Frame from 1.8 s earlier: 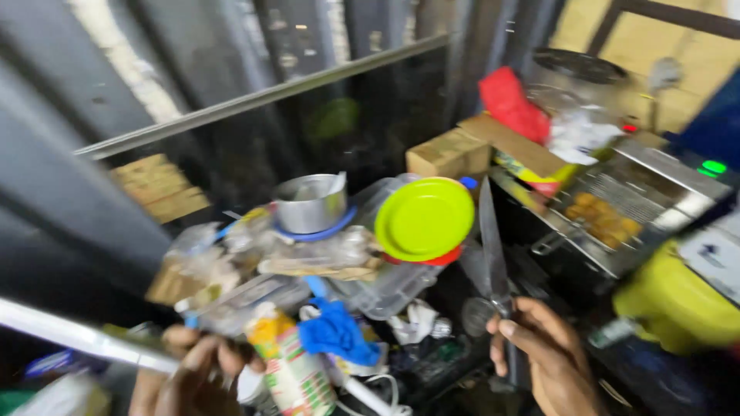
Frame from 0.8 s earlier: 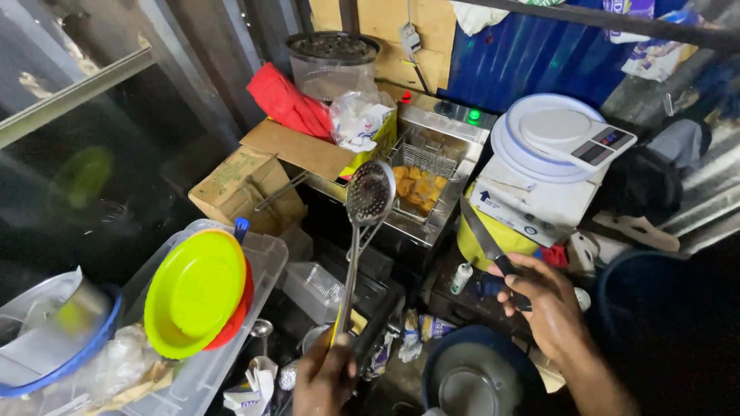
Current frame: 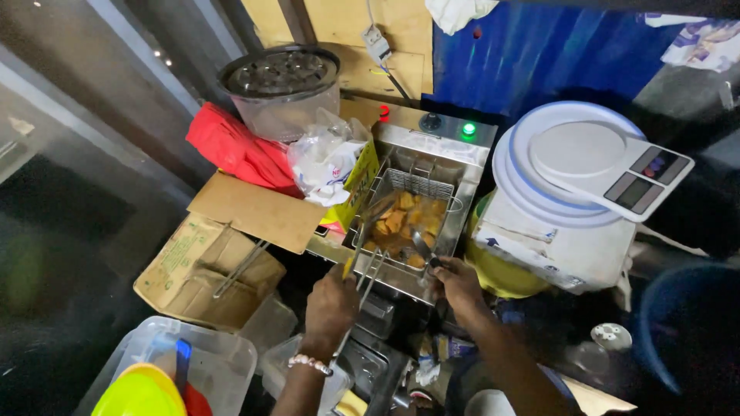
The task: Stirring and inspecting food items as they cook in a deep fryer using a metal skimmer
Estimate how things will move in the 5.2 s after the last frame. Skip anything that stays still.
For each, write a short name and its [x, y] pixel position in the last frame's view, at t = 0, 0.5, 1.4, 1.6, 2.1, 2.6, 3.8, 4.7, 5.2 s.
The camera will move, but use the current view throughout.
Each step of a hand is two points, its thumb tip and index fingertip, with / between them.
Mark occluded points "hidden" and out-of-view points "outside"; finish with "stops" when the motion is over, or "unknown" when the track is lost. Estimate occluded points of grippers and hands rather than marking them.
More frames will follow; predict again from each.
metal skimmer: [362, 235] [363, 230] [377, 237] [374, 228] [369, 225] [367, 234] [379, 239] [389, 240] [400, 242]
black-handled knife: [424, 251] [415, 247] [441, 244] [437, 233] [420, 229] [425, 227] [449, 206] [443, 186] [428, 194]
left hand: [351, 275]/[348, 267] [353, 271]/[356, 285] [362, 253]/[358, 257] [354, 243]/[351, 245] [350, 241]/[352, 239] [349, 245]/[349, 248] [350, 254]/[352, 254] [372, 256]/[378, 273] [403, 274]/[407, 275]
right hand: [436, 268]/[435, 262] [423, 264]/[424, 251] [452, 244]/[454, 234] [448, 226]/[449, 220] [416, 230]/[418, 224] [422, 218]/[426, 215] [452, 202]/[452, 195] [441, 177]/[442, 174] [437, 176]/[439, 176]

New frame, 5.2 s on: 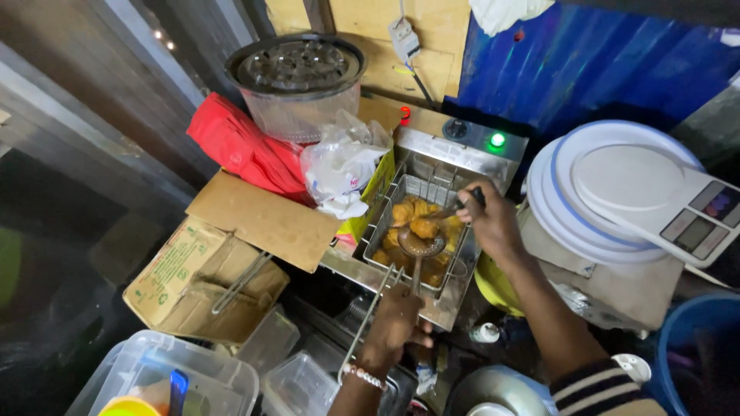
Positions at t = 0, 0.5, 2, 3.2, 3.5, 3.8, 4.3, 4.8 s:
metal skimmer: [419, 262] [426, 266] [366, 268] [362, 267] stops
black-handled knife: [451, 211] [472, 214] [445, 243] [436, 247] [406, 266] [448, 242] [452, 241] [409, 272]
golden fried food piece: [423, 228] [419, 229] [384, 226] stops
left hand: [421, 298]/[424, 299] [428, 322]/[435, 322] [340, 370]/[352, 354] [335, 372]/[349, 358] [339, 368]/[347, 370] [340, 366]/[352, 358] [335, 369]/[347, 370] [336, 364]/[343, 369]
right hand: [463, 193]/[464, 193] [496, 188]/[501, 178] [462, 249]/[459, 240] [447, 255]/[445, 244] [407, 270]/[405, 261] [445, 250]/[445, 240] [464, 248]/[465, 241] [414, 290]/[408, 280]

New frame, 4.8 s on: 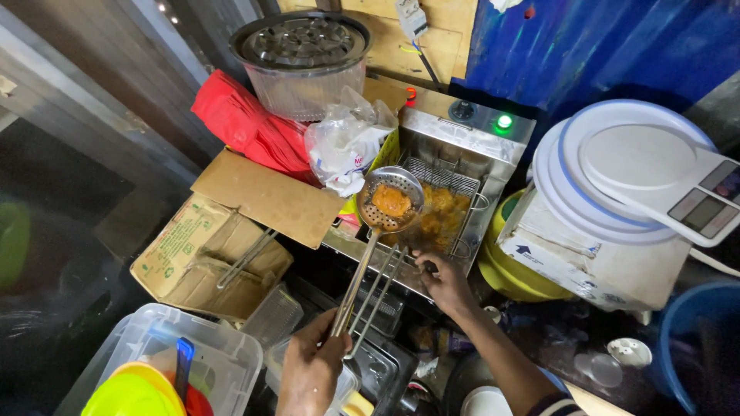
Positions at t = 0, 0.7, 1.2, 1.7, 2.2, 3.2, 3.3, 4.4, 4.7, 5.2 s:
metal skimmer: [372, 243] [373, 244] [382, 240] [390, 241] [385, 236] [391, 247] [393, 246] [418, 246] [414, 249] [420, 252]
black-handled knife: [416, 257] [443, 250] [448, 245] [485, 234] [460, 254] [461, 228] [467, 222] [438, 159] [438, 162] [459, 184]
golden fried food piece: [391, 201] [392, 204] [400, 203] [406, 209] [413, 202] [417, 218] [419, 219] [413, 209] [411, 212] [419, 212]
golden fried food piece: hidden hidden hidden hidden hidden hidden hidden hidden [422, 198] [433, 223]
left hand: [345, 341]/[351, 346] [343, 335]/[349, 338] [355, 324]/[363, 326] [367, 299]/[371, 310] [362, 299]/[369, 307] [362, 306]/[357, 315] [365, 302]/[361, 311] [421, 292]/[421, 273] [421, 298]/[420, 297] [422, 304]/[416, 305]
right hand: [420, 275]/[415, 264] [442, 258]/[437, 252] [446, 252]/[445, 249] [479, 236]/[475, 233] [456, 261]/[455, 263] [458, 234]/[456, 231] [463, 229]/[462, 228] [434, 160]/[431, 154] [444, 135]/[443, 141] [454, 166]/[459, 168]

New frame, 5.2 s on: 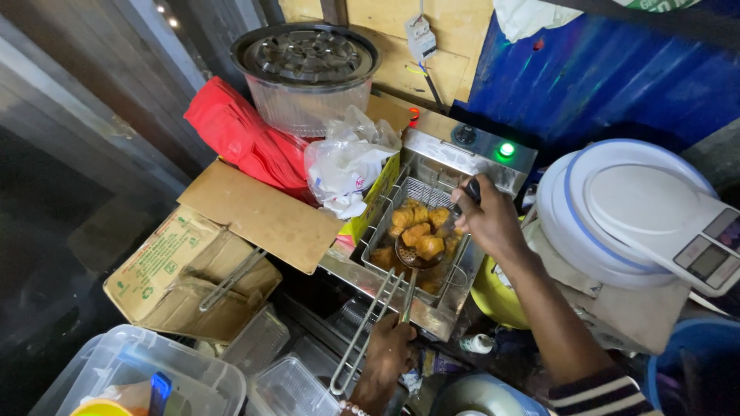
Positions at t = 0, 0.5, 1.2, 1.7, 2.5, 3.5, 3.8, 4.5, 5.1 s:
black-handled knife: [458, 209] [463, 226] [473, 223] [464, 234] [468, 233] [464, 233] [474, 210] [482, 208] [511, 214]
golden fried food piece: [415, 233] [414, 230] [406, 233] [401, 244] [403, 241] [408, 234] [410, 234] stops
left hand: [414, 330]/[408, 331] [413, 334]/[413, 336] [407, 335]/[413, 336] [411, 347]/[409, 351] [406, 343]/[403, 351] [404, 345]/[409, 347] [406, 343]/[404, 350] [404, 349]/[404, 352] [399, 342]/[408, 341]
right hand: [455, 190]/[458, 193] [469, 207]/[469, 204] [482, 215]/[484, 210] [479, 222]/[477, 215] [482, 224]/[475, 222] [473, 225]/[470, 225] [469, 206]/[471, 197] [515, 181]/[518, 180] [584, 181]/[573, 182]

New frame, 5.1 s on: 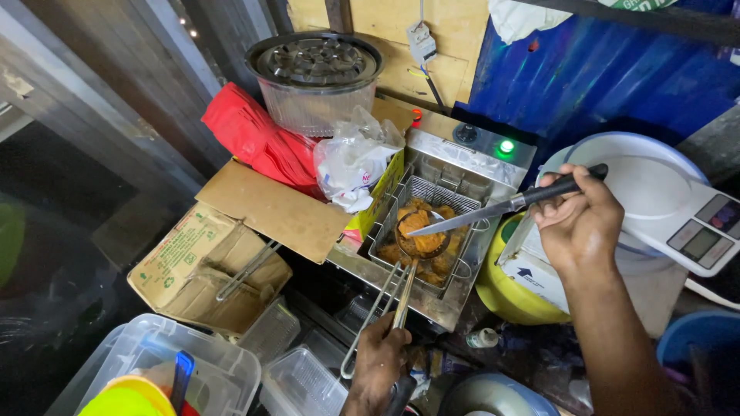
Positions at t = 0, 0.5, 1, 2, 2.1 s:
metal skimmer: [413, 269] [410, 259] [399, 247] [392, 247] [392, 248]
black-handled knife: [509, 206] [480, 207] [478, 220] [442, 230] [440, 232]
golden fried food piece: [414, 223] [415, 213] [404, 203] stops
left hand: [404, 331]/[413, 330] [402, 323]/[404, 325] [388, 314]/[399, 310] [372, 325]/[385, 309] [372, 325]/[385, 316]
right hand: [577, 172]/[566, 173] [483, 201]/[486, 193] [477, 210]/[484, 205] [441, 226]/[445, 224] [437, 229]/[441, 227]

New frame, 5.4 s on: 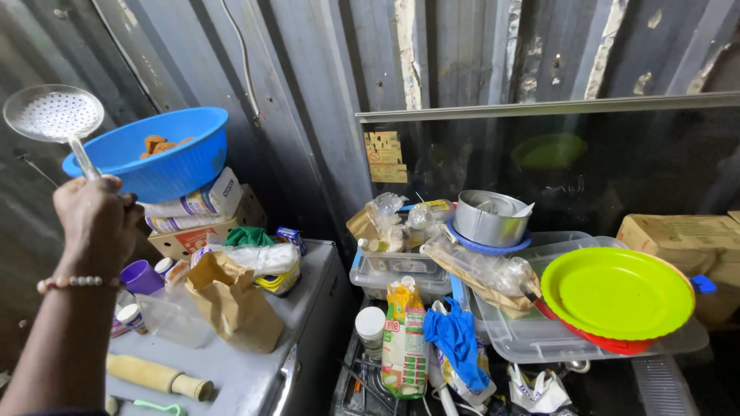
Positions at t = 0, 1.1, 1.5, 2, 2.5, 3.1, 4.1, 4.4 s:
metal skimmer: [76, 146] [529, 253] [687, 310] outside outside outside outside outside
left hand: [118, 186]/[103, 186] [502, 388]/[504, 350] unknown

